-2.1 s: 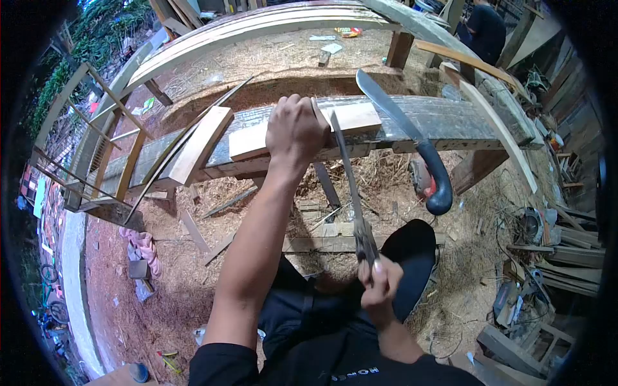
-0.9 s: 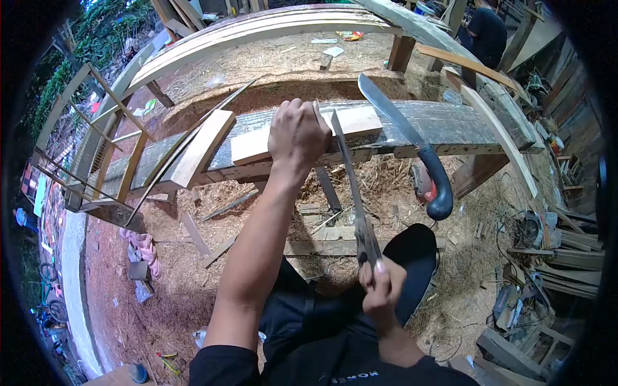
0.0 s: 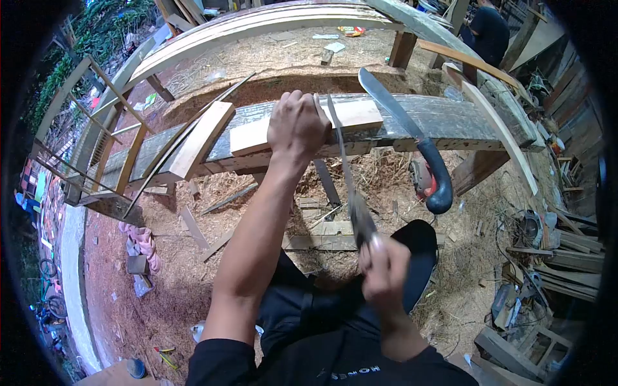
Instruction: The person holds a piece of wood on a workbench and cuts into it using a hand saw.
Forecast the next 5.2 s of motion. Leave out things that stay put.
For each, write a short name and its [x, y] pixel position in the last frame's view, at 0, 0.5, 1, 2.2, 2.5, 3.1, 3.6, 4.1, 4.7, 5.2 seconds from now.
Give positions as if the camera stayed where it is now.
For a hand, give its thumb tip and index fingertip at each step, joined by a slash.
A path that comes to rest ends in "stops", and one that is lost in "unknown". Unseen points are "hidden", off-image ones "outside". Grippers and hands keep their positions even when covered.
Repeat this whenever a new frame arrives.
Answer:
hand saw: [351, 188] [344, 149] [345, 149] [402, 154] [381, 186] [378, 185] [380, 179] [380, 177] [376, 175] [376, 190]
left hand: [315, 104]/[310, 110] [318, 102]/[312, 108] [315, 105]/[308, 107] [319, 140]/[317, 109] [317, 142]/[308, 112] [313, 120]/[309, 113] [318, 117]/[309, 115] [319, 115]/[309, 115] [318, 117]/[311, 115] [323, 132]/[306, 114]
right hand: [372, 239]/[368, 261] [365, 190]/[361, 215] [366, 188]/[359, 209] [416, 234]/[396, 243] [399, 247]/[385, 257] [397, 249]/[387, 261] [397, 240]/[385, 251] [402, 238]/[384, 250] [396, 241]/[384, 252] [393, 251]/[382, 265]

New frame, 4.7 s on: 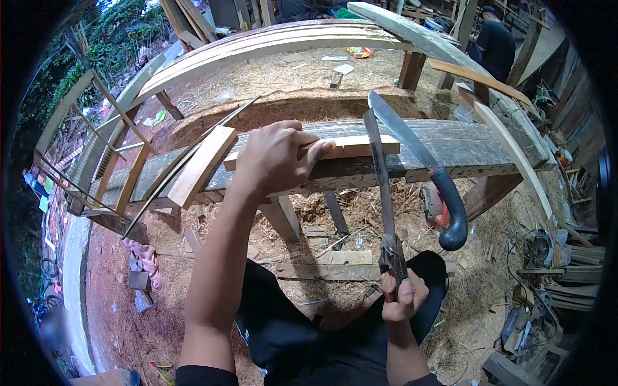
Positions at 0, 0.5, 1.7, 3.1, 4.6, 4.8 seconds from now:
hand saw: [386, 210] [385, 226] [362, 218] [355, 194] [369, 222] [359, 200]
left hand: [324, 147]/[316, 144] [329, 164]/[311, 143] [331, 165]/[322, 137] [328, 162]/[317, 138] stops
right hand: [405, 282]/[392, 291] [401, 293]/[389, 305] [382, 283]/[371, 293] [375, 249]/[368, 273] [393, 280]/[383, 304] [382, 256]/[373, 279]

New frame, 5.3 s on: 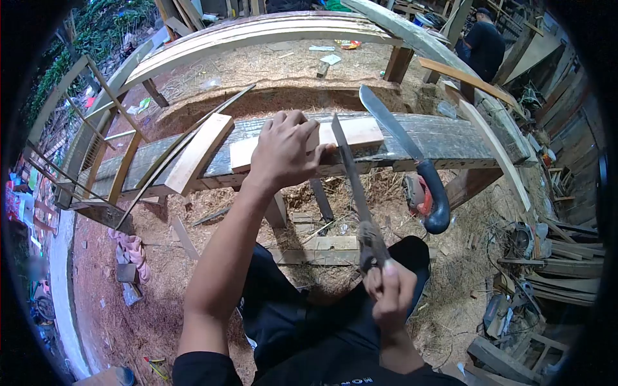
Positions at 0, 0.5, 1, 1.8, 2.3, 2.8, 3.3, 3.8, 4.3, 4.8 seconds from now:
hand saw: [362, 207] [362, 207] [351, 169] [352, 171] [348, 161] [355, 195] [359, 208] [352, 186] [349, 164] [349, 169]
right hand: [387, 263]/[378, 288] [389, 250]/[380, 277] [377, 203]/[372, 230] [386, 212]/[373, 188] [374, 199]/[359, 180] [382, 242]/[366, 229] [384, 262]/[366, 243] [374, 229]/[359, 211] [374, 215]/[366, 188] [372, 214]/[370, 185]

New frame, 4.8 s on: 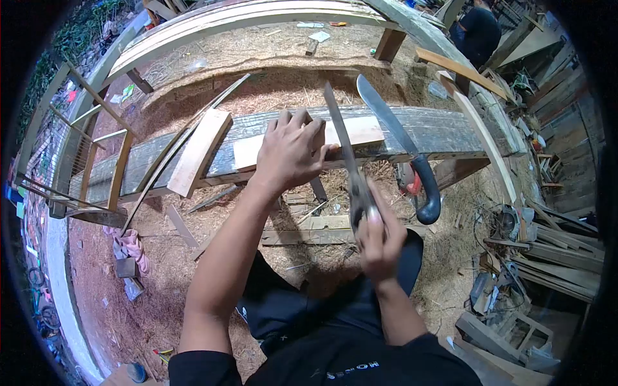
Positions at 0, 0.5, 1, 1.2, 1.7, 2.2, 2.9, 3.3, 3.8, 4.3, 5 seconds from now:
hand saw: [351, 169] [358, 199] [366, 208] [351, 164] [358, 197] [351, 167] [349, 178] [350, 180] [354, 188] [350, 194] [354, 205]
left hand: [329, 149]/[318, 129] [322, 150]/[318, 125] [324, 152]/[321, 126] [322, 149]/[319, 126] [326, 150]/[319, 127] [326, 129]/[318, 123] [320, 123]/[312, 125] [323, 124]/[315, 127] [323, 125]/[316, 131] [326, 129]/[319, 133] [324, 121]/[315, 125]
right hand: [373, 213]/[370, 183] [380, 252]/[377, 222] [389, 261]/[382, 232] [371, 210]/[368, 181] [377, 245]/[375, 217] [371, 207]/[366, 181] [367, 228]/[355, 237] [368, 228]/[357, 242] [379, 236]/[366, 253] [367, 246]/[357, 257] [371, 255]/[360, 263]

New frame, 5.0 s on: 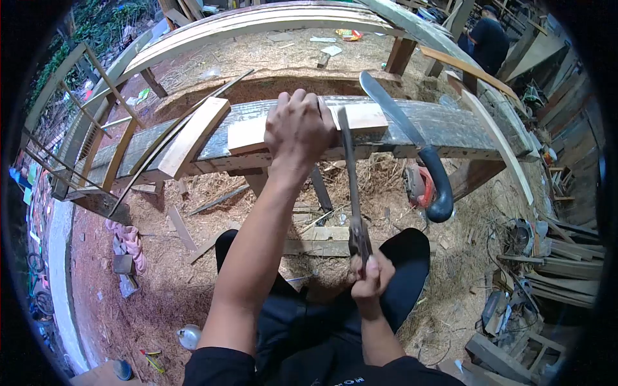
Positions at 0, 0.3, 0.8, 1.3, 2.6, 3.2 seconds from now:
hand saw: [354, 201] [356, 201] [352, 194] [351, 187] [350, 174] [354, 202]
left hand: [321, 106]/[313, 111] [319, 102]/[311, 109] [323, 104]/[316, 112] [322, 108]/[314, 116] [322, 136]/[321, 110] [320, 133]/[320, 109]
right hand: [372, 258]/[360, 269] [375, 259]/[363, 274] [370, 255]/[360, 273] [369, 249]/[357, 265] [365, 238]/[356, 255] [374, 260]/[363, 275]

